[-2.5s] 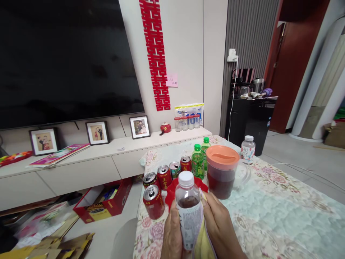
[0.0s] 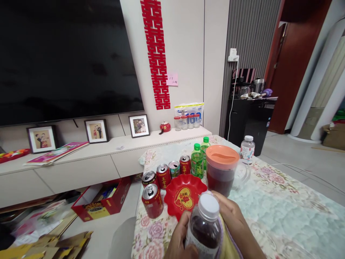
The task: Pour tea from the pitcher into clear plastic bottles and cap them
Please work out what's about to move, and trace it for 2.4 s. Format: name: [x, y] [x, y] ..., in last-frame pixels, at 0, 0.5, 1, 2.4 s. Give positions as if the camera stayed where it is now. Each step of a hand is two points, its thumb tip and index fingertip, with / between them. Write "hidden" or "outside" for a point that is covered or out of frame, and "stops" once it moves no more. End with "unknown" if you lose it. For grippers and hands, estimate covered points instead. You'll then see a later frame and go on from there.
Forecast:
clear plastic tea bottle with white cap: [204, 234] [189, 221] [190, 212] [186, 210]
yellow cloth with purple trim: [227, 245] [210, 245] [205, 237] [210, 219]
left hand: [198, 246]/[205, 221] [178, 226]/[184, 200] [184, 222]/[183, 199] [195, 232]/[186, 196]
right hand: [210, 194]/[211, 213] [198, 197]/[191, 212] [205, 202]/[194, 190] [220, 213]/[210, 200]

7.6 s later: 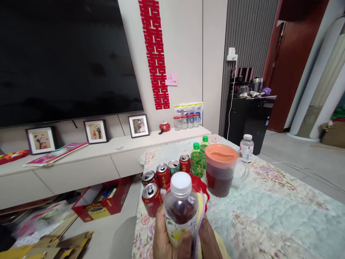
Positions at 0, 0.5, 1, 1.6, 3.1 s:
clear plastic tea bottle with white cap: [182, 214] [175, 216] [175, 211] [175, 206] [173, 208]
yellow cloth with purple trim: hidden hidden [194, 231] [196, 219] [196, 236]
left hand: [184, 227]/[172, 196] [177, 234]/[165, 198] unknown

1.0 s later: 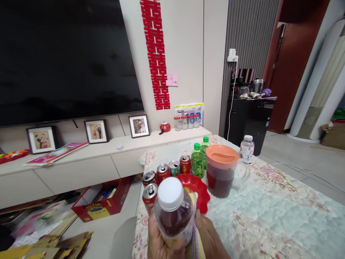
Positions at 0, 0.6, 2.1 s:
yellow cloth with purple trim: [196, 232] [198, 219] [198, 237]
right hand: [191, 214]/[178, 212] [193, 211]/[182, 202] [194, 204]/[181, 202]

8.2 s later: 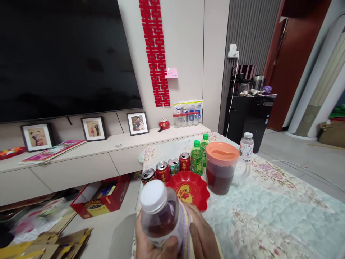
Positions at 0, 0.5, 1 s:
yellow cloth with purple trim: [187, 234] [194, 235] [201, 236]

